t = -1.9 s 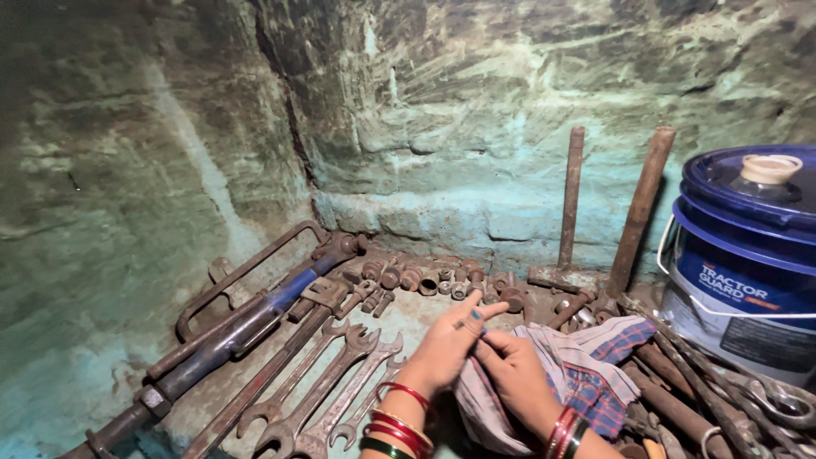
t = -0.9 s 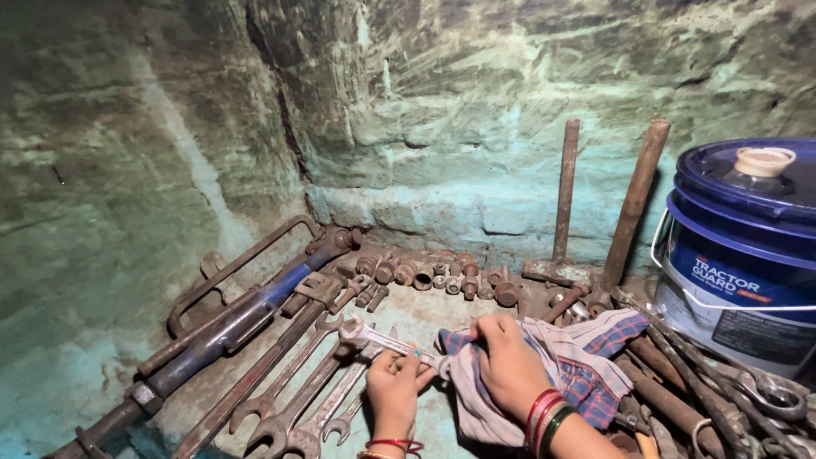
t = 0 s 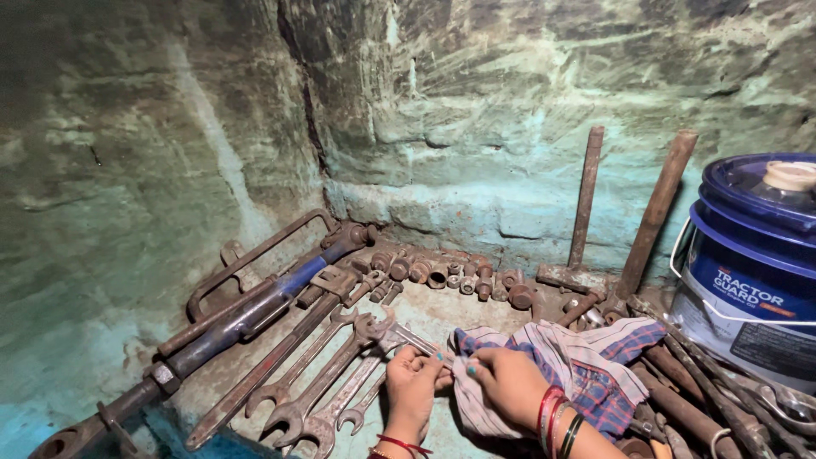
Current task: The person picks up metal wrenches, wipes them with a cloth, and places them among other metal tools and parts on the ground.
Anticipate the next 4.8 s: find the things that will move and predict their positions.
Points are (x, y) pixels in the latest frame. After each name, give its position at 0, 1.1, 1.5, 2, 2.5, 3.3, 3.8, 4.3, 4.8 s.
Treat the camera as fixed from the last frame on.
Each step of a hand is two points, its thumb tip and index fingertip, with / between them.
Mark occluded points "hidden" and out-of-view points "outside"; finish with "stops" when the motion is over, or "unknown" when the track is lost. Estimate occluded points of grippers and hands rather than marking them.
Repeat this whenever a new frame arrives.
silver open-ended wrench: (411, 340) (407, 351) (407, 352) (408, 359) (409, 354) (420, 352) (414, 362) (416, 356) (420, 350)
left hand: (438, 354)/(438, 354) (430, 350)/(423, 350) (433, 353)/(428, 350) (438, 355)/(426, 355) (432, 353)/(421, 346) (440, 357)/(429, 345) (420, 351)/(408, 333) (426, 355)/(422, 335) (438, 360)/(433, 346)
right hand: (471, 367)/(474, 362) (475, 354)/(473, 355) (467, 368)/(460, 363) (473, 364)/(474, 353) (467, 376)/(464, 358) (464, 378)/(467, 369) (465, 394)/(456, 371) (459, 392)/(454, 369) (473, 357)/(477, 355)

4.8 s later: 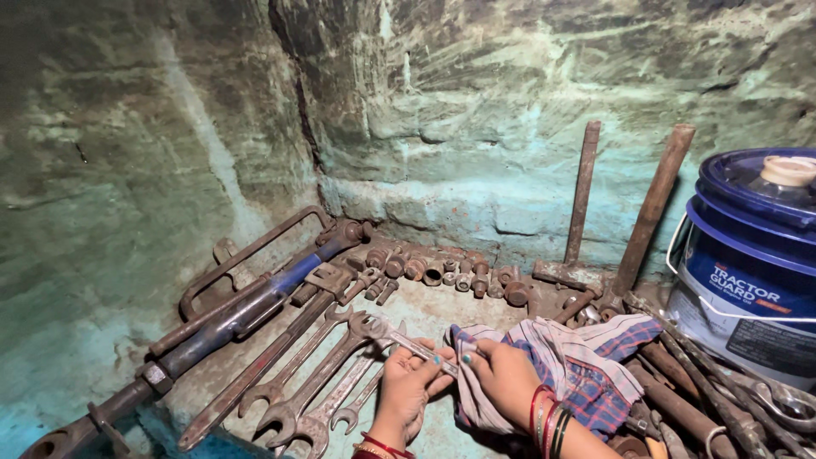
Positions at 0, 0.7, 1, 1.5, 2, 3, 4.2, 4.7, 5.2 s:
silver open-ended wrench: (416, 348) (396, 342) (360, 343) (366, 364) (364, 366) (350, 379) (352, 379) (365, 365) (379, 372)
left hand: (434, 358)/(429, 344) (406, 344)/(403, 321) (357, 358)/(361, 335) (373, 393)/(374, 382) (380, 395)/(376, 377) (357, 436)/(346, 392) (370, 412)/(355, 394) (387, 386)/(371, 383) (386, 383)/(369, 382)
right hand: (469, 354)/(472, 352) (481, 343)/(481, 342) (474, 346)/(475, 345) (475, 348)/(476, 347) (473, 349)/(474, 347) (467, 361)/(466, 344) stops

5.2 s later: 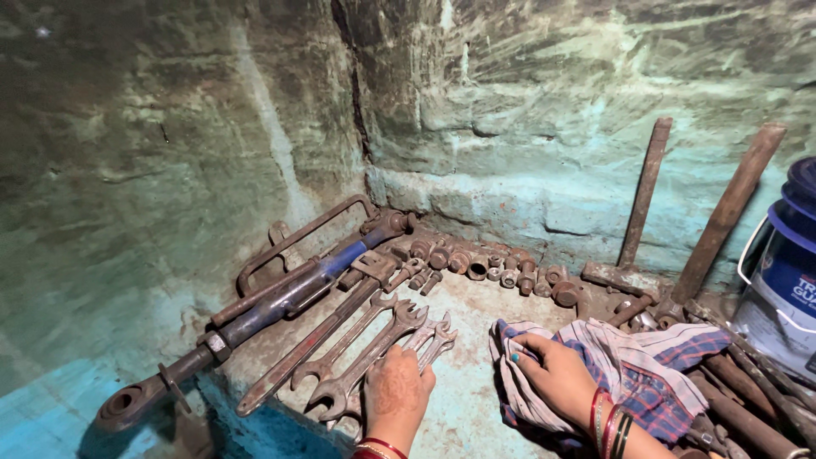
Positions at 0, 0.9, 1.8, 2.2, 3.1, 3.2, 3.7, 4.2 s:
silver open-ended wrench: (422, 358) (411, 349) (408, 353) (410, 351) (405, 357) (407, 356) (415, 362) (413, 368)

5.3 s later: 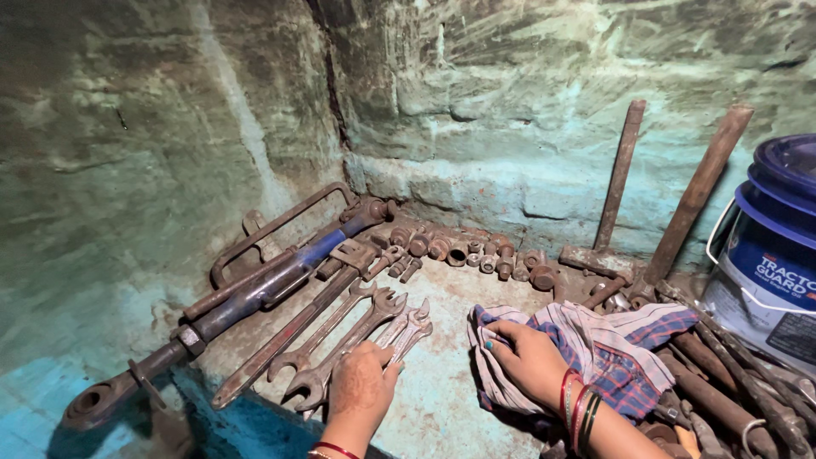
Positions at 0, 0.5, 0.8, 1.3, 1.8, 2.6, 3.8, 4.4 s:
purple checked cloth: (578, 357) (577, 354) (575, 355) (576, 356) (576, 356) (575, 358) (559, 333) (598, 345)
left hand: (399, 367)/(392, 352) (394, 367)/(389, 352) (395, 367)/(390, 352) (397, 365)/(391, 349) (397, 362)/(389, 353) (395, 365)/(390, 355) (638, 403)/(634, 378) (607, 369)/(597, 347)
right hand: (489, 343)/(488, 331) (489, 343)/(487, 331) (488, 342)/(487, 332) (487, 343)/(486, 332) (488, 344)/(487, 332) (487, 345)/(487, 329) (488, 390)/(473, 366) (477, 382)/(475, 361)

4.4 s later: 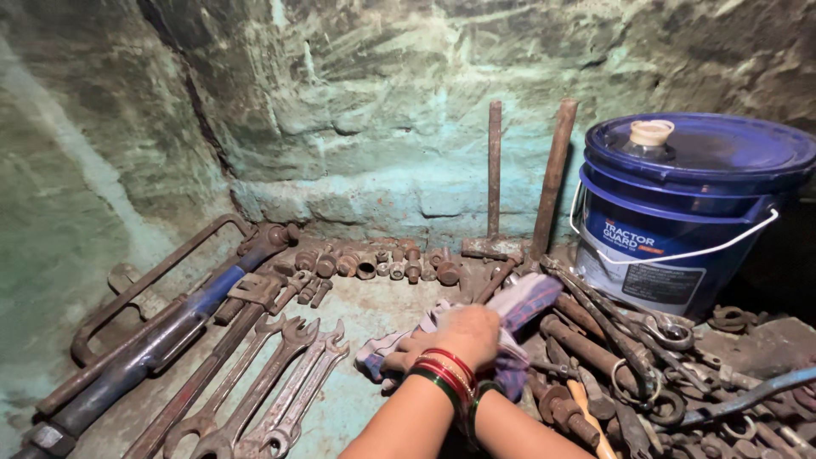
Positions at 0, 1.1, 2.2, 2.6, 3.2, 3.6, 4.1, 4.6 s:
purple checked cloth: (491, 325) (466, 330) (551, 273) (544, 278) (547, 274) (553, 272) (538, 278) (542, 271)
long ring wrench: hidden hidden (476, 327) (432, 349) (421, 328) (409, 305) (387, 326) (377, 321)
left hand: (500, 346)/(491, 328) (413, 316)/(391, 306) (458, 355)/(450, 353) (408, 368)/(415, 376) (397, 345)/(399, 344) (383, 307)/(388, 302) (361, 341)/(366, 330) (334, 353)/(346, 321)
right hand: (392, 389)/(389, 369) (421, 358)/(418, 324) (545, 264)/(552, 244) (537, 261)/(554, 247) (543, 254)/(558, 247) (539, 278)/(522, 257) (469, 340)/(466, 308) (485, 307)/(475, 272)

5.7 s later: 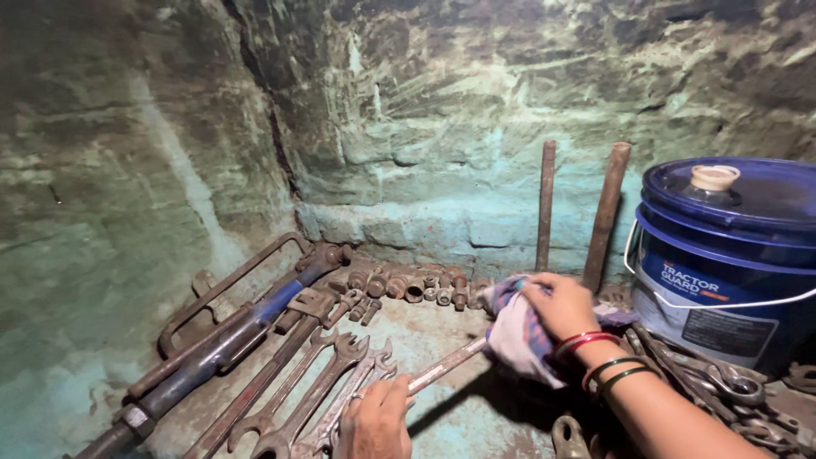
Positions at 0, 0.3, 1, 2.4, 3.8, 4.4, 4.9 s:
purple checked cloth: (525, 331) (522, 314) (497, 327) (460, 340) (436, 370) (482, 405) (520, 393)
long ring wrench: (433, 372) (429, 358) (411, 363) (447, 343) (444, 283) (409, 302) (390, 327)
left hand: (409, 404)/(409, 373) (396, 398)/(393, 372) (373, 405)/(373, 375) (415, 401)/(416, 409) (434, 266)/(436, 268) (414, 295)/(427, 300) (386, 333)/(389, 335)
right hand: (523, 290)/(531, 282) (547, 272)/(537, 270) (519, 276)/(502, 284) (480, 284)/(459, 293) (427, 315)/(422, 319) (457, 371)/(458, 367) (509, 355)/(507, 339)

